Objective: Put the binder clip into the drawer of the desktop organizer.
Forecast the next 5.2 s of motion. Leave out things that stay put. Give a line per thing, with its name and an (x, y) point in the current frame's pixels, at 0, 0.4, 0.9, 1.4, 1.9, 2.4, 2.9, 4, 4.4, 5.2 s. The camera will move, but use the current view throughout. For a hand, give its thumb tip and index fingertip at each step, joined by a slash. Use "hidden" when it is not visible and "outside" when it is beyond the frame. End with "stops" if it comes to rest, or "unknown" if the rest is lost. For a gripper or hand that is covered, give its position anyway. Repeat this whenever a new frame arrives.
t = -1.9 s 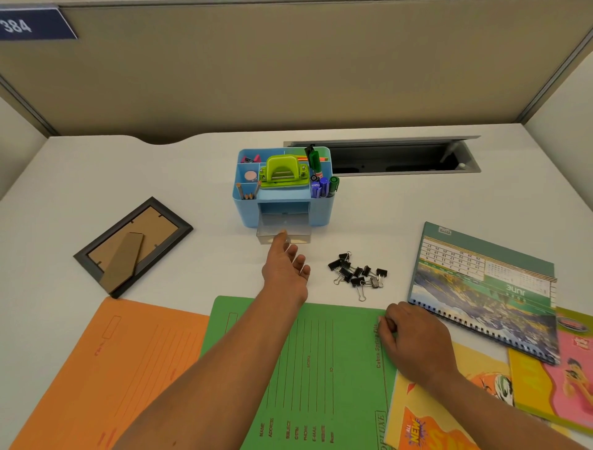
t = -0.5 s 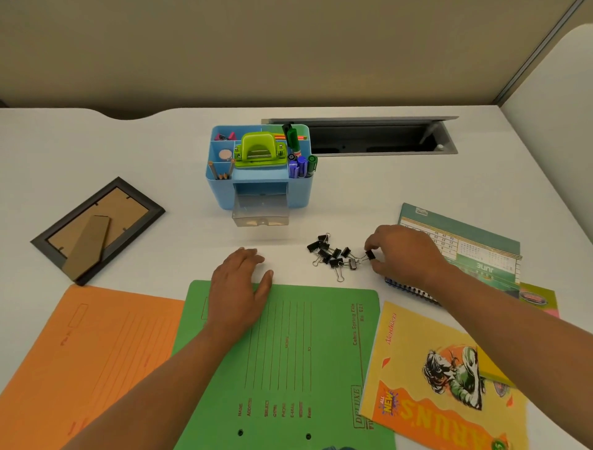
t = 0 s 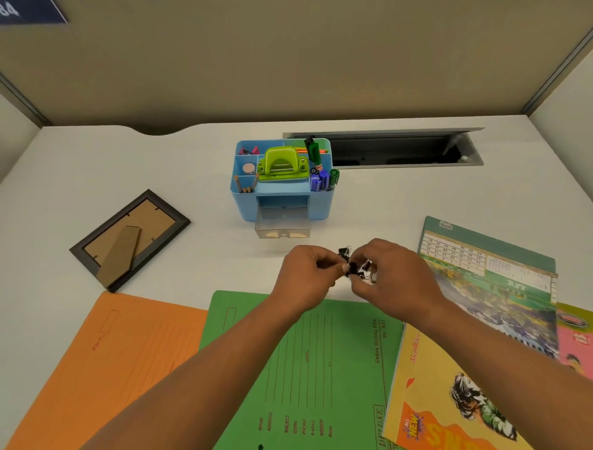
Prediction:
black binder clip: (353, 268) (298, 214) (285, 224) stops
black binder clip: (374, 278) (374, 278) (374, 278) (374, 278) (375, 275) (350, 269) (284, 212) (271, 223) stops
black binder clip: (367, 266) (367, 266) (367, 266) (367, 266) (367, 266) hidden hidden (368, 268) (346, 267) (294, 210)
left hand: (345, 264)/(346, 263) (289, 204)/(289, 203) (278, 204)/(274, 199) (318, 266)/(315, 257) (329, 268)/(328, 264) (337, 261)/(338, 259) (273, 206)/(275, 204) (297, 286)/(297, 286) (327, 265)/(320, 263) (288, 201)/(286, 201)
right hand: (349, 276)/(349, 264) (347, 284)/(349, 268) (376, 273)/(370, 266) (378, 283)/(369, 266) (376, 281)/(375, 269) (351, 277)/(352, 262) (358, 286)/(361, 269) (365, 273)/(367, 263) (349, 274)/(344, 256) (353, 275)/(355, 244)

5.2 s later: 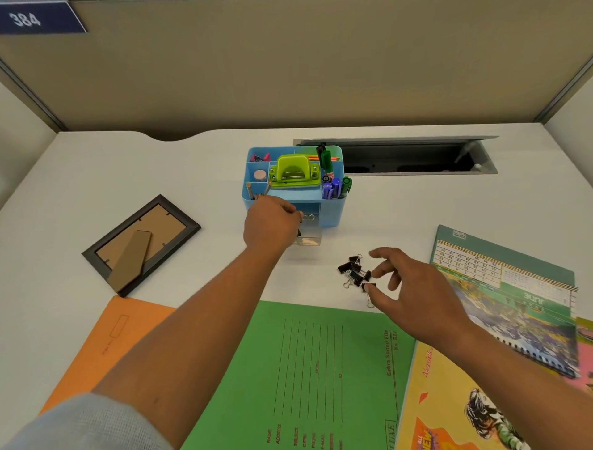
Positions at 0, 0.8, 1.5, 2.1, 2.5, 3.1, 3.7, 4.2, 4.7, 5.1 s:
black binder clip: (369, 288) (368, 288) (342, 279) (291, 225) hidden hidden hidden hidden hidden hidden
black binder clip: hidden hidden hidden hidden hidden hidden (354, 271) (350, 278) (318, 244) (316, 228)
left hand: (299, 208)/(297, 209) (300, 277)/(302, 288) (342, 265)/(334, 267) (291, 212)/(286, 220) (283, 205)/(282, 209) (293, 280)/(293, 285) (294, 281)/(296, 283) (316, 279)/(312, 276) (306, 242)/(308, 241) (292, 209)/(297, 215)
right hand: (366, 286)/(368, 253) (358, 288)/(382, 276) (334, 290)/(339, 264) (346, 294)/(354, 270) (362, 285)/(359, 274) (365, 280)/(352, 261) (355, 276)/(342, 268) (351, 284)/(349, 272) (347, 290)/(348, 261) (362, 285)/(362, 269)

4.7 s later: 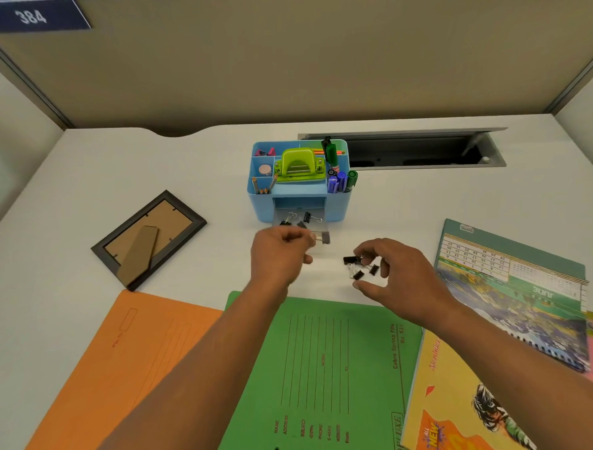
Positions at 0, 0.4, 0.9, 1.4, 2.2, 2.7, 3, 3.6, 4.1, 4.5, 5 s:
black binder clip: (324, 238) (322, 221) (322, 223) (322, 223) (322, 223) hidden hidden hidden hidden hidden hidden
black binder clip: (373, 270) (373, 270) (373, 270) (382, 270) (358, 278) (317, 224) (314, 229) stops
black binder clip: (358, 276) (358, 276) (358, 276) (358, 276) (358, 276) (358, 276) (358, 276) (358, 276) (362, 274) (348, 272) (296, 210)
left hand: (312, 236)/(314, 234) (298, 203)/(303, 209) (294, 258)/(300, 267) (302, 265)/(307, 273) (343, 271)/(342, 269) (302, 219)/(304, 216) (305, 218)/(308, 217) (310, 285)/(312, 286) (312, 281)/(313, 282) (334, 266)/(334, 267) (286, 206)/(290, 204)
right hand: (353, 283)/(354, 254) (368, 279)/(368, 262) (381, 276)/(376, 261) (379, 274)/(383, 270) (354, 285)/(359, 273) (364, 293)/(371, 277) (368, 292)/(375, 280) (358, 278)/(367, 270) (361, 279)/(369, 273) (350, 279)/(355, 269) (351, 278)/(358, 267)

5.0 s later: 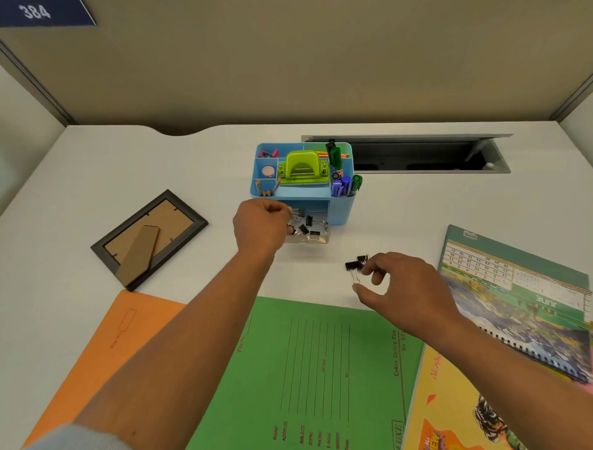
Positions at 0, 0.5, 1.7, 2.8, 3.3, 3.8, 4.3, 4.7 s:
black binder clip: (364, 268) (364, 268) (349, 280) (305, 213) stops
black binder clip: (362, 258) (362, 258) (362, 258) (362, 258) (362, 258) (374, 271) (350, 283) (310, 227)
left hand: (289, 209)/(294, 208) (287, 251)/(285, 249) (337, 263)/(339, 267) (290, 214)/(285, 207) (299, 257)/(298, 257) (307, 266)/(307, 264) (344, 268)/(347, 270) (303, 228)/(304, 226)
right hand: (355, 284)/(361, 273) (368, 279)/(366, 267) (352, 289)/(359, 268) (369, 282)/(370, 270) (364, 268)/(359, 247) (370, 272)/(377, 272) (350, 281)/(349, 274) (361, 276)/(363, 272)

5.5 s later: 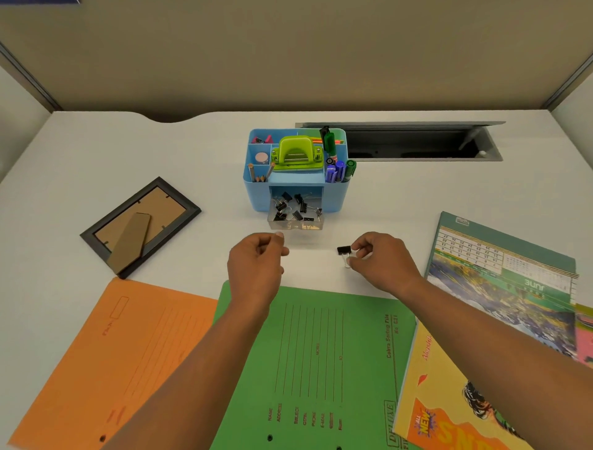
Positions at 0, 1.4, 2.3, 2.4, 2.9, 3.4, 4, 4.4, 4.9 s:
clear plastic organizer drawer: (296, 214) (296, 214) (296, 214) (296, 214) (295, 213) (296, 198) stops
black binder clip: (344, 251) (308, 218) hidden hidden hidden hidden hidden hidden hidden
left hand: (276, 233)/(280, 236) (302, 215)/(302, 215) (292, 221)/(295, 227) (304, 231)/(305, 236) (315, 227)/(302, 223) (322, 218)/(299, 201) (326, 219)/(298, 192) (324, 211)/(296, 186) (311, 250)/(294, 230)
right hand: (348, 259)/(351, 251) (341, 270)/(350, 249) (356, 284)/(359, 286) (355, 283)/(360, 288) stops

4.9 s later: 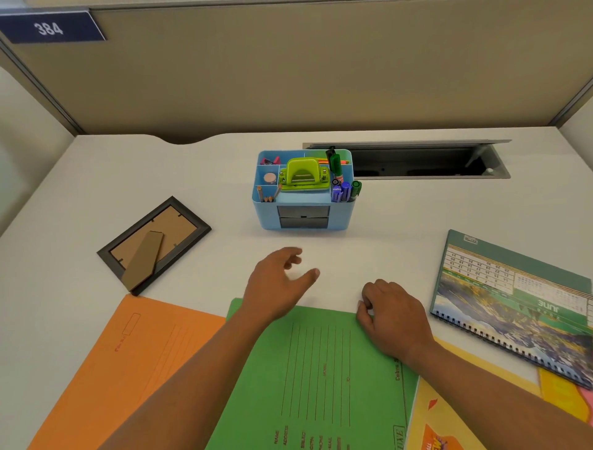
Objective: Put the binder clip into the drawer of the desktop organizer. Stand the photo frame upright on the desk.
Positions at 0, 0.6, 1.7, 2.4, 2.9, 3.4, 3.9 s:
black photo frame: (155, 245) (155, 245) (155, 245) (150, 243) (134, 225) (155, 214) (149, 203)
left hand: (317, 270)/(301, 249) (253, 324)/(231, 293) (171, 258)/(146, 239) (120, 255)/(103, 262) (114, 242)/(125, 252) (133, 216)/(144, 234) (91, 175)/(140, 196)
right hand: (363, 302)/(371, 307) (362, 300)/(371, 309) (267, 295)/(272, 292) (190, 216)/(199, 230) (116, 218)/(115, 197) (136, 191)/(135, 184) (129, 181)/(130, 178)

